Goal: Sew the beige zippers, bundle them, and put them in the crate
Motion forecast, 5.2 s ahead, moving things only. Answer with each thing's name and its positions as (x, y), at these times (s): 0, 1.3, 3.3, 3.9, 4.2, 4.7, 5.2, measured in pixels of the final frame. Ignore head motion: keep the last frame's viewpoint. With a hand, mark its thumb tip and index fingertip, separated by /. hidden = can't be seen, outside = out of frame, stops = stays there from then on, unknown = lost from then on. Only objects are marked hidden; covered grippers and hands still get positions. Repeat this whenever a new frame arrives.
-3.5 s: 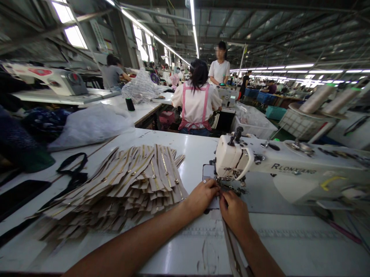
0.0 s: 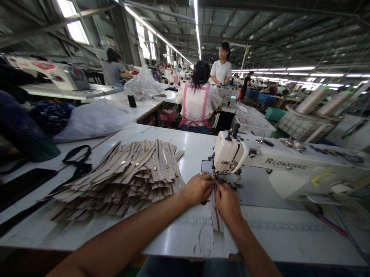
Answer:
single beige zipper: (216, 199) (188, 207) hidden hidden hidden hidden hidden
black fabric strip: (75, 174) (75, 174) (140, 191) (162, 150) stops
left hand: (214, 187)/(217, 187) (190, 254)/(191, 220) outside (97, 169)/(91, 169) (100, 167)/(93, 168) (96, 170)/(93, 168) (98, 164)/(94, 166)
right hand: (219, 188)/(215, 186) (194, 206)/(194, 206) (178, 148)/(180, 159) (171, 155)/(173, 157) (169, 155)/(172, 158) (168, 148)/(171, 156) (166, 148)/(169, 158)

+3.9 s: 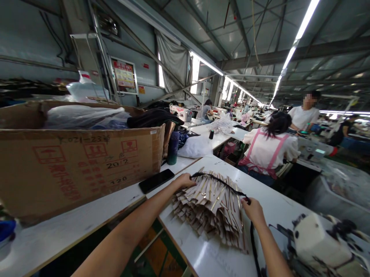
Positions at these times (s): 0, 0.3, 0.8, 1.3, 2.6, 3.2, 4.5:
black fabric strip: (230, 187) (229, 187) (231, 185) (231, 186) (235, 191) (230, 196) (227, 200)
right hand: (243, 200)/(242, 202) (240, 198)/(240, 202) (243, 193)/(242, 200) (243, 193)/(242, 203) (250, 199)/(250, 207) (245, 200)/(246, 205) (242, 211)/(241, 214)

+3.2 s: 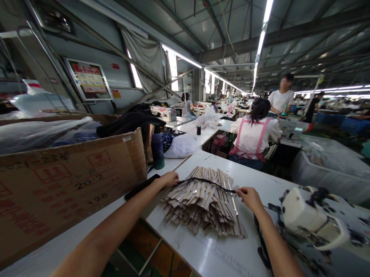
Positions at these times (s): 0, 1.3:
right hand: (236, 189)/(237, 193) (234, 199)/(234, 202)

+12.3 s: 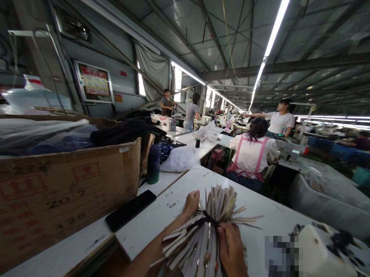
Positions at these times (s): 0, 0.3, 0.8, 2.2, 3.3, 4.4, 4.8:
black fabric strip: (209, 219) (207, 216) (217, 222) hidden (220, 218) (221, 223) (222, 213)
left hand: (199, 191)/(197, 199) (199, 191)/(197, 199) (196, 189)/(195, 198) (240, 216)/(235, 229) (211, 221)/(217, 218) (216, 227)/(215, 222) (213, 227)/(217, 224)
right hand: (221, 232)/(218, 230) (219, 231)/(216, 228) (234, 224)/(232, 223) (216, 210)/(212, 209) (224, 210)/(219, 218) (224, 214)/(221, 215) (223, 206)/(223, 211)

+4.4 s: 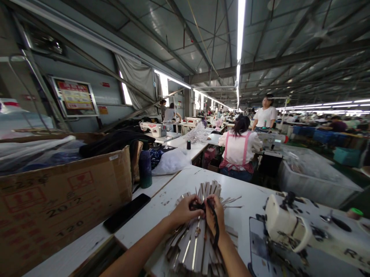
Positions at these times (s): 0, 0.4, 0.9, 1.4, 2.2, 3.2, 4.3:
bunch of beige zippers: (199, 227) (199, 227) (199, 227) (199, 227) (199, 227) (197, 244) (197, 248)
black fabric strip: (205, 208) (207, 200) (207, 203) (205, 211) (206, 215) (198, 237) (199, 231)
left hand: (201, 211)/(201, 207) (199, 212)/(203, 209) (202, 204)/(201, 210) (204, 203)/(202, 207) (198, 206)/(196, 208) (199, 223)/(192, 229) (205, 196)/(203, 207)
right hand: (207, 199)/(206, 202) (207, 193)/(208, 198) (201, 205)/(208, 209) (203, 213)/(203, 216) (219, 197)/(218, 213) unknown

